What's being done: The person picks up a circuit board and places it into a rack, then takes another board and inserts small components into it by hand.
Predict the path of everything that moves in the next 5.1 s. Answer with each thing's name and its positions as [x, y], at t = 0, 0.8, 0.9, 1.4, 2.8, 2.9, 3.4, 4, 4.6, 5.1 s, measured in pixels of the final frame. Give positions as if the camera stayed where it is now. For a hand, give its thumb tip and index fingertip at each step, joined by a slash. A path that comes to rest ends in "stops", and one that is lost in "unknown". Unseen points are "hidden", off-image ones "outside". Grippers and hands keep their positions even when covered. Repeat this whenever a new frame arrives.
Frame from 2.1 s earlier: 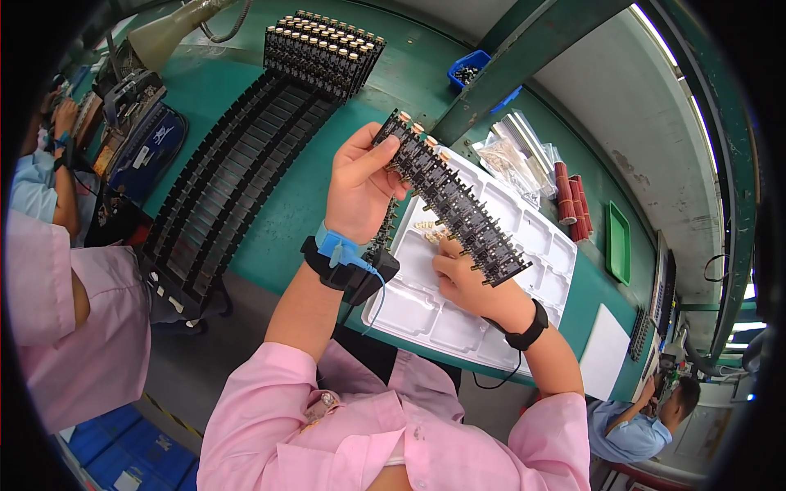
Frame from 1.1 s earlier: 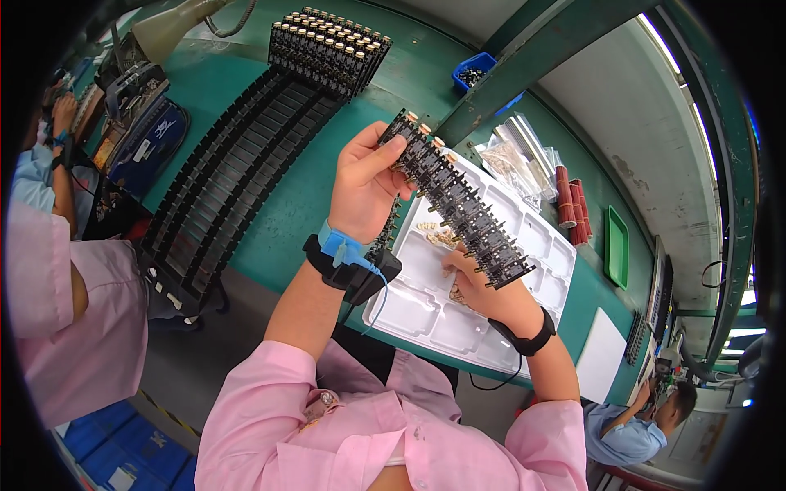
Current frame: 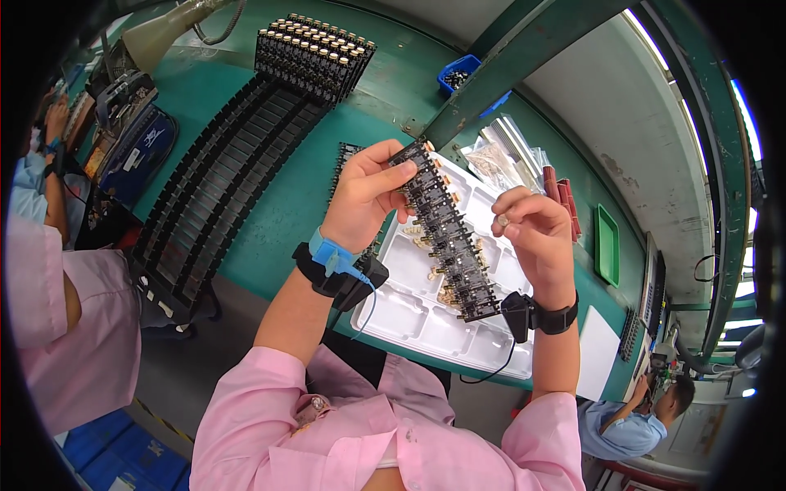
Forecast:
long black circuit board strip: [447, 231] [447, 229] [447, 228] [445, 227] [447, 212] stops
small beige thumbwheel component: [502, 220] [471, 216] [471, 215] [464, 211] [457, 192] [458, 192] [461, 200] stops
left hand: [407, 161]/[422, 157] [413, 165]/[421, 165] [413, 165]/[421, 166] [417, 165]/[422, 168] [397, 146]/[406, 149] [396, 147]/[409, 145] [407, 152]/[414, 157] [407, 155]/[408, 164] [411, 155]/[420, 156] [414, 157]/[417, 162]
right hand: [508, 232]/[509, 219] [481, 226]/[481, 209] [481, 226]/[480, 209] [477, 228]/[474, 208] [447, 273]/[446, 267] [460, 260]/[455, 251] [493, 215]/[487, 203] [490, 219]/[488, 205] [489, 224]/[507, 173] [484, 227]/[505, 171]

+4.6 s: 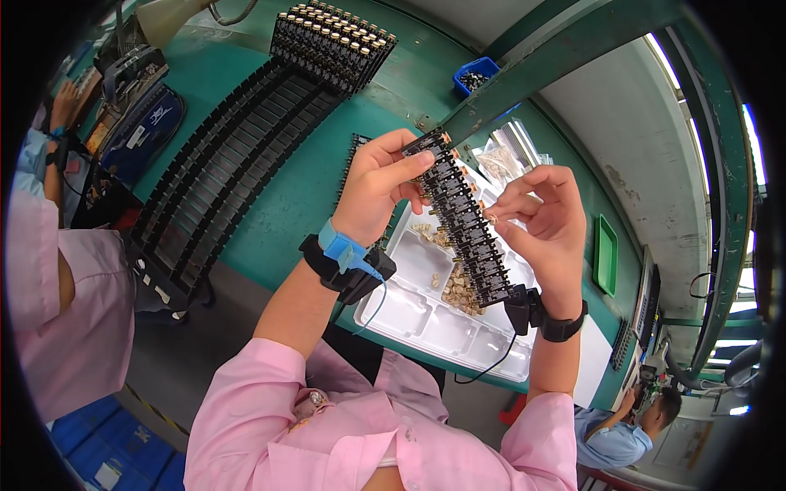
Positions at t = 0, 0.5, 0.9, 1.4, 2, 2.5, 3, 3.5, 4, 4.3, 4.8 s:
small beige thumbwheel component: hidden hidden hidden hidden hidden hidden [514, 229] [500, 229] stops
right hand: [502, 227]/[525, 178] [498, 230]/[523, 177] [503, 235]/[520, 166] [502, 229]/[519, 167] [439, 272]/[443, 267] [458, 268]/[451, 258] [522, 235]/[520, 229] [511, 233]/[511, 229] [505, 240]/[507, 232] stops

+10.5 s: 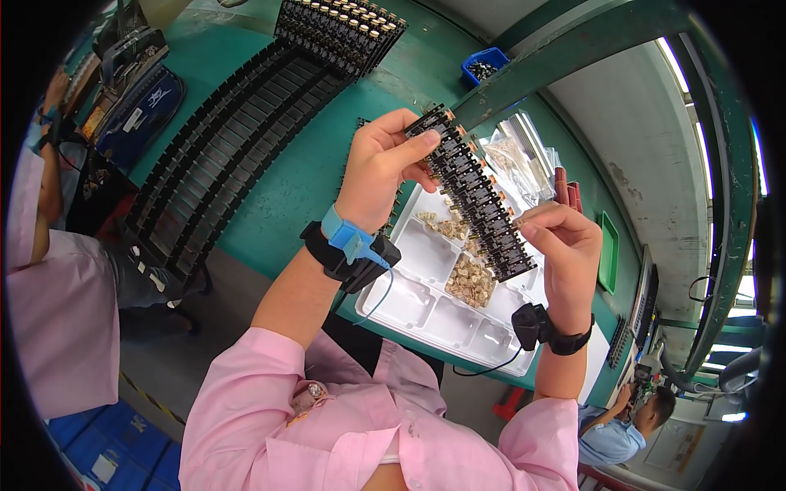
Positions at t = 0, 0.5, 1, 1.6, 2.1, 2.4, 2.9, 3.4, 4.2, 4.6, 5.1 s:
long black circuit board strip: hidden [472, 192] [468, 191] [470, 184] [469, 174] [471, 177] [472, 178] [470, 183] stops
small beige thumbwheel component: hidden [492, 178] [489, 176] [488, 165] [480, 149] [481, 153] [483, 155] stops
small beige thumbwheel component: hidden [501, 194] [497, 192] [498, 180] [494, 164] [494, 168] [496, 170] stops
small beige thumbwheel component: hidden [509, 209] [506, 207] [509, 196] [506, 180] [507, 183] [509, 186] stops
small beige thumbwheel component: [518, 225] [516, 224] [514, 221] [519, 212] [518, 195] [518, 198] [521, 202] stops
right hand: [527, 230]/[529, 228] [526, 232]/[526, 230] [523, 232]/[522, 225] [540, 230]/[528, 213] [446, 228]/[442, 215] [437, 214]/[435, 205] [471, 205]/[473, 198] [547, 218]/[544, 203] [544, 218]/[533, 204] [538, 216]/[531, 206] [536, 216]/[529, 208]

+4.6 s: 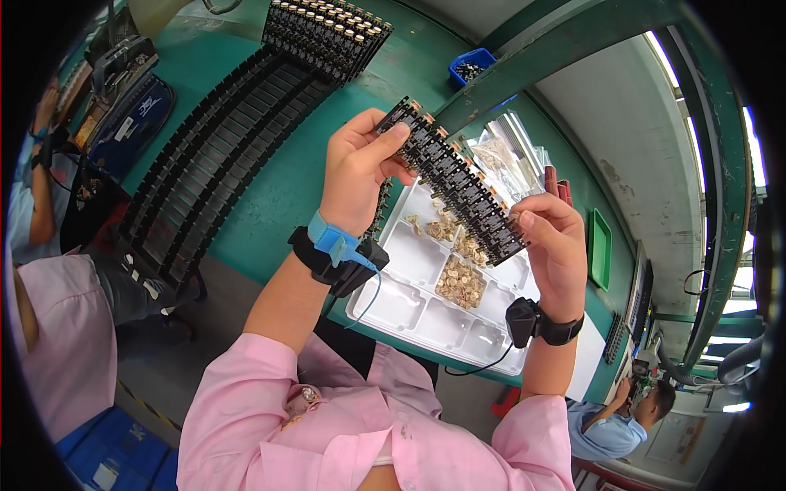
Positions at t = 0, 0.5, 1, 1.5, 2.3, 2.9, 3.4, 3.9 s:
long black circuit board strip: [452, 182] [452, 184] [453, 186] [449, 183] [456, 181] [453, 217] [455, 200] [456, 185]
small beige thumbwheel component: [468, 160] [468, 162] [469, 165] [467, 162] [469, 158] [461, 200] [463, 181] [464, 164]
small beige thumbwheel component: [480, 174] [481, 177] [480, 179] [480, 175] [482, 173] [475, 221] [477, 199] [478, 179]
small beige thumbwheel component: [493, 189] [492, 191] [491, 194] [490, 190] [494, 187] [488, 242] [490, 217] [491, 194]
small beige thumbwheel component: [504, 204] [503, 206] [501, 209] [500, 205] [505, 202] [500, 262] [502, 235] [503, 211]
small beige thumbwheel component: [515, 217] [513, 218] [510, 221] [509, 220] [516, 217] [510, 282] [513, 252] [515, 224]
right hand: [525, 216]/[518, 206] [524, 216]/[517, 208] [514, 227]/[517, 212] [513, 239]/[516, 219] [447, 227]/[439, 212] [443, 233]/[440, 230] [445, 226]/[443, 223] [526, 208]/[519, 197]

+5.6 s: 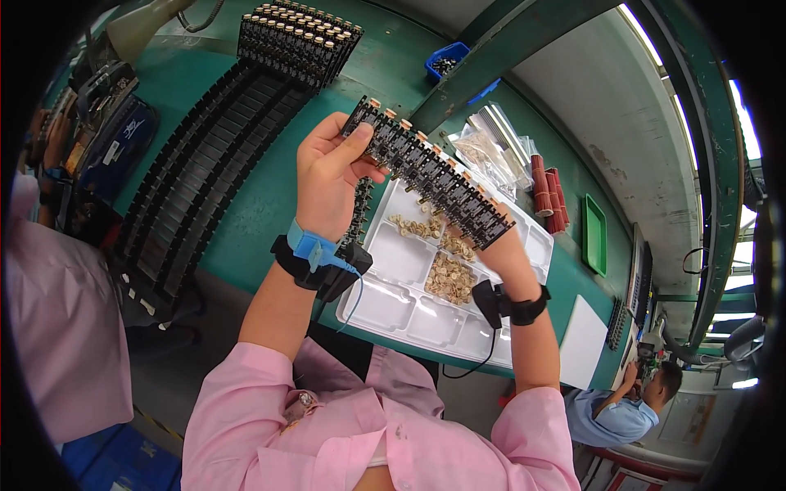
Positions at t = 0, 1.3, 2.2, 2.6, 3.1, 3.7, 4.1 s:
right hand: [456, 226]/[453, 217] [424, 212]/[419, 206] [423, 213]/[416, 200] [426, 227]/[419, 211] [435, 227]/[430, 217] [440, 223]/[436, 215] [506, 213]/[503, 199]

